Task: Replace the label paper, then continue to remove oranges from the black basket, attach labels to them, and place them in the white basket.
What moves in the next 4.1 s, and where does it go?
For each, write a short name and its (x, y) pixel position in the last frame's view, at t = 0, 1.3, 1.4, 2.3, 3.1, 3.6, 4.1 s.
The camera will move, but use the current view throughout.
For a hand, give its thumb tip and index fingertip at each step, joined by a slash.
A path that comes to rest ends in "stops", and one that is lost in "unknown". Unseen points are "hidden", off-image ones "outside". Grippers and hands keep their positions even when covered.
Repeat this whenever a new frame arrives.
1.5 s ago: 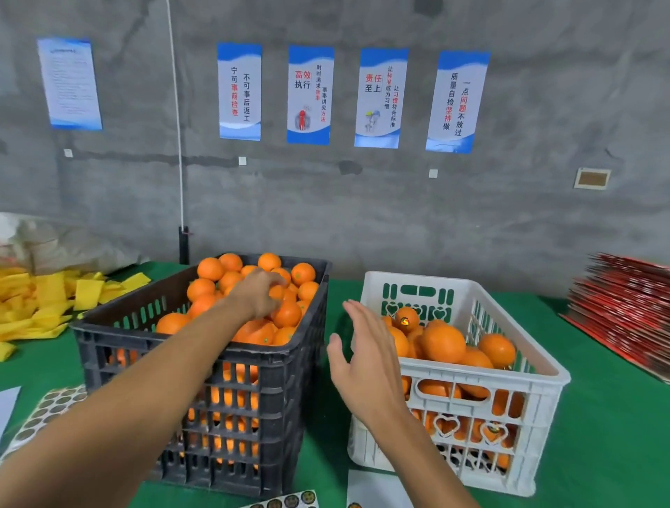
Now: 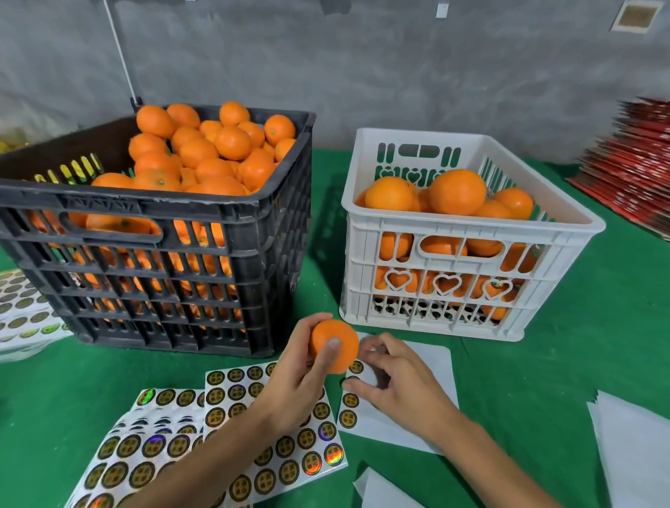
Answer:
orange: (334, 346) (344, 304) (365, 245) hidden hidden hidden hidden
white label backing sheet: (403, 396) (409, 406) (409, 406) (409, 406) (409, 406) (410, 383) (406, 378)
round holographic label: hidden (357, 389) (357, 389) (357, 389) (357, 389) (363, 378) (367, 368)
left hand: (335, 342)/(332, 318) (363, 313)/(347, 272) (390, 266)/(361, 215) (238, 208)/(238, 178) (364, 352)/(346, 302) (345, 342)/(330, 308) (353, 356)/(341, 317)
right hand: (345, 380)/(351, 351) (359, 332)/(363, 287) (383, 278)/(395, 235) (313, 167)/(316, 138) (371, 350)/(365, 324) (351, 389)/(350, 373) (365, 367)/(361, 374)

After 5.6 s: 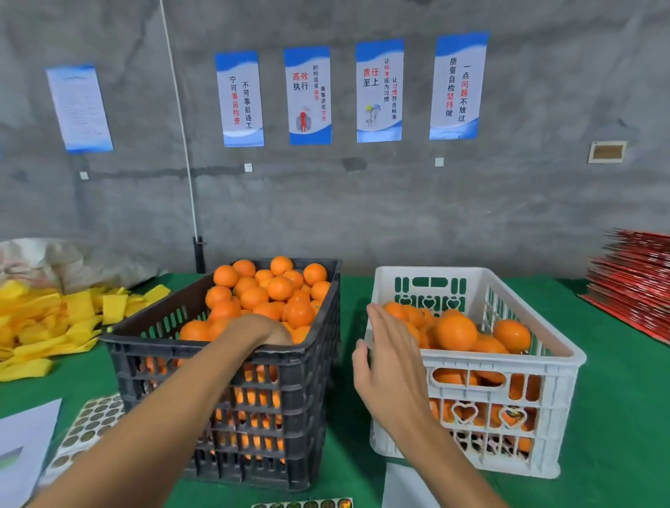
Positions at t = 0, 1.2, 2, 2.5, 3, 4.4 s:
orange: hidden (372, 474) (370, 478) (376, 486) stops
white label backing sheet: (410, 488) (410, 488) outside outside stops
left hand: (285, 332)/(270, 333) (381, 478)/(372, 464) (375, 471)/(372, 466) (381, 483)/(377, 473) stops
right hand: (363, 340)/(371, 305) outside outside outside outside outside

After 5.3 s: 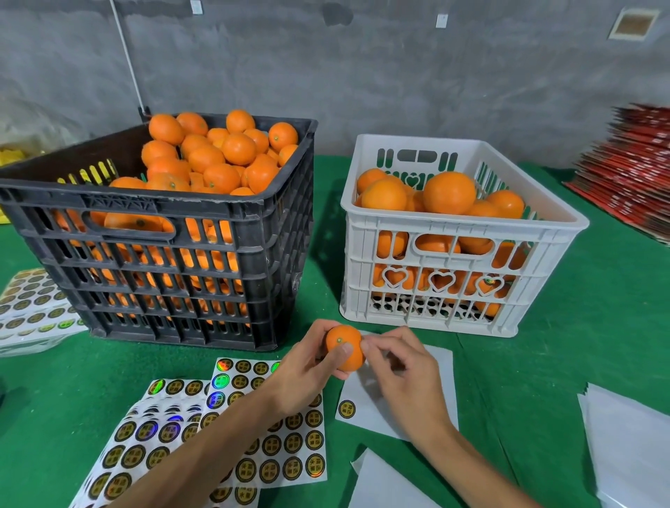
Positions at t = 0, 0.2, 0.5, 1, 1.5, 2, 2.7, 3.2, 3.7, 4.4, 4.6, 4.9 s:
orange: (344, 348) (342, 334) (355, 234) hidden hidden hidden hidden hidden hidden hidden hidden hidden
orange: hidden hidden hidden hidden hidden hidden (346, 338) (345, 352) (334, 343) (344, 351) (346, 354) (341, 335)
white label backing sheet: (398, 390) (398, 390) (398, 390) (398, 390) (398, 390) (398, 390) (398, 390) (398, 390) (405, 373) (398, 386) stops
round holographic label: (347, 410) (347, 410) (347, 410) (347, 410) (347, 410) (347, 410) (347, 410) (347, 410) (349, 393) (366, 338) (364, 339) (359, 320)
left hand: (350, 344)/(347, 333) (348, 332)/(345, 322) (377, 248)/(350, 211) (309, 118)/(325, 107) (211, 197)/(212, 159) (248, 134)/(232, 114) (366, 344)/(353, 310) (346, 344)/(344, 325) (330, 330)/(337, 320) (345, 344)/(346, 325) (346, 348)/(346, 325) (344, 329)/(344, 307)
right hand: (366, 346)/(358, 341) (365, 347)/(353, 326) (383, 275)/(384, 234) (326, 149)/(338, 111) (275, 169)/(260, 131) (271, 154)/(264, 113) (362, 359)/(366, 319) (376, 358)/(372, 366) (344, 400)/(339, 379) (380, 342)/(367, 333) (373, 349)/(364, 337) (375, 340)/(368, 313)

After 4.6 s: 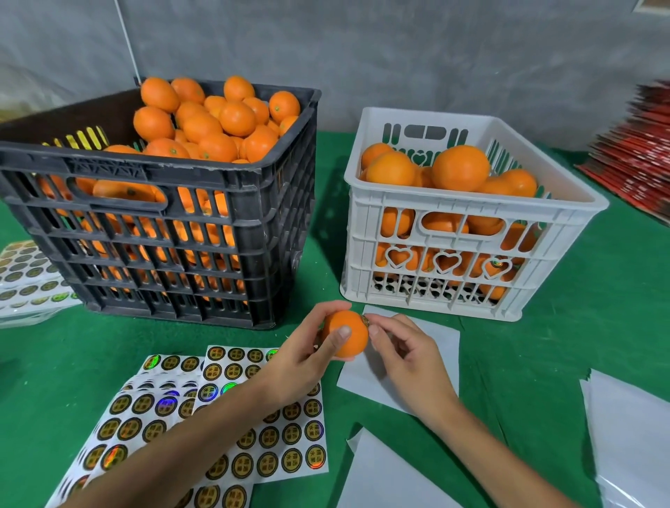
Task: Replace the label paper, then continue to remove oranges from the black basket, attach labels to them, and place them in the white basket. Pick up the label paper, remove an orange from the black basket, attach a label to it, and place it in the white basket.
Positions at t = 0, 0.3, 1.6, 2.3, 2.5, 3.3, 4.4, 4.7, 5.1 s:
orange: (345, 334) (341, 315) hidden hidden hidden hidden hidden hidden hidden
white label backing sheet: (400, 364) (400, 364) (416, 373) (444, 325) (422, 341) hidden hidden hidden hidden
white label backing sheet: (396, 477) (396, 477) (396, 477) (380, 352) (395, 327) hidden hidden hidden hidden
sheet of round holographic labels: (262, 414) (262, 414) (262, 414) (262, 414) (262, 414) (262, 414) (332, 393) (334, 390) (333, 386)
round holographic label: (364, 319) (360, 299) hidden hidden hidden hidden hidden hidden hidden
left hand: (346, 328)/(346, 305) (344, 309)/(345, 286) (393, 423)/(381, 390) (346, 327)/(353, 326) (377, 278)/(401, 297) (448, 352)/(444, 313) (341, 372)/(341, 341) (348, 365)/(351, 346) (345, 347)/(346, 346)
right hand: (373, 330)/(364, 317) (376, 320)/(369, 293) (372, 356)/(374, 318) (430, 294)/(415, 292) (405, 330)/(402, 305) (455, 320)/(440, 316) (356, 375)/(352, 327) (351, 368)/(345, 333) (353, 357)/(344, 340)

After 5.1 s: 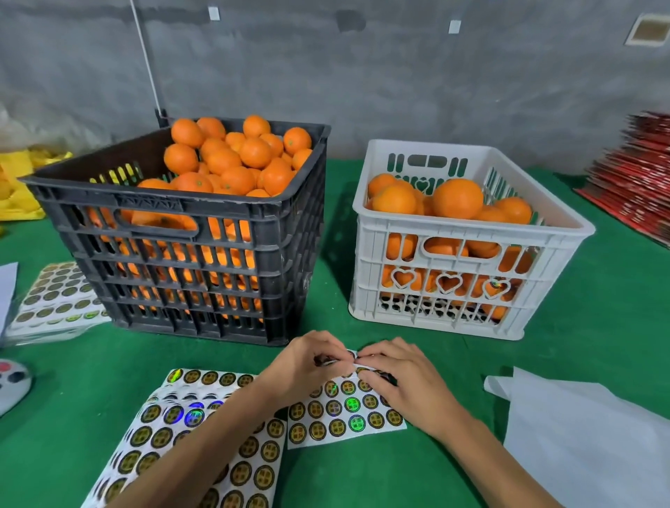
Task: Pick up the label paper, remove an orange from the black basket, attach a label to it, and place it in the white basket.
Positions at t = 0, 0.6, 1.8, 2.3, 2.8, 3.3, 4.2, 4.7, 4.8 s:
orange: hidden hidden hidden hidden hidden hidden (363, 194) (353, 215) (360, 213)
round holographic label: hidden hidden (349, 327) (351, 292) (351, 215) (355, 169) (398, 159) (381, 209) (379, 217)
left hand: (354, 363)/(355, 363) (342, 359)/(340, 368) (343, 319)/(349, 326) (344, 287)/(349, 282) (340, 239)/(337, 217) (279, 178)/(282, 155) (380, 200)/(385, 140) (359, 222)/(365, 184) (365, 222)/(370, 178)
right hand: (362, 373)/(353, 357) (362, 378)/(352, 357) (362, 340)/(357, 331) (387, 286)/(366, 284) (390, 211)/(363, 208) (401, 171)/(380, 159) (404, 168)/(436, 127) (375, 199)/(391, 178) (380, 197)/(386, 181)

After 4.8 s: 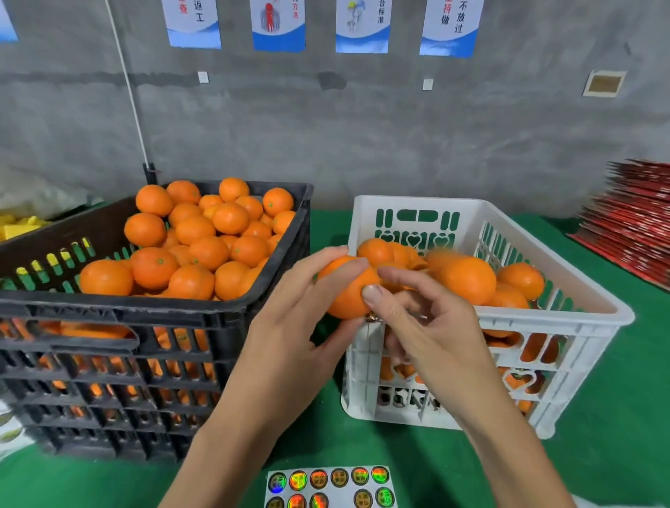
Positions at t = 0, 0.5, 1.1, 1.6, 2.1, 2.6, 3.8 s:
orange: (349, 287) (347, 286) (372, 289) (415, 258) stops
sheet of round holographic labels: (330, 490) (330, 490) (330, 490) (330, 490) outside outside outside
round holographic label: (373, 316) (369, 293) (379, 278) hidden hidden hidden hidden
round holographic label: hidden hidden hidden hidden (339, 478) (336, 477) (326, 458)
left hand: (355, 317)/(359, 266) (353, 308)/(357, 263) (377, 315)/(348, 246) (349, 335)/(336, 303) outside/(310, 480) (324, 504)/(317, 479) (310, 451)/(306, 445)
right hand: (373, 295)/(378, 265) (374, 293)/(386, 244) (386, 273)/(380, 332) (400, 283)/(380, 278) (354, 492)/(347, 454) (344, 505)/(336, 469) (335, 448)/(319, 445)

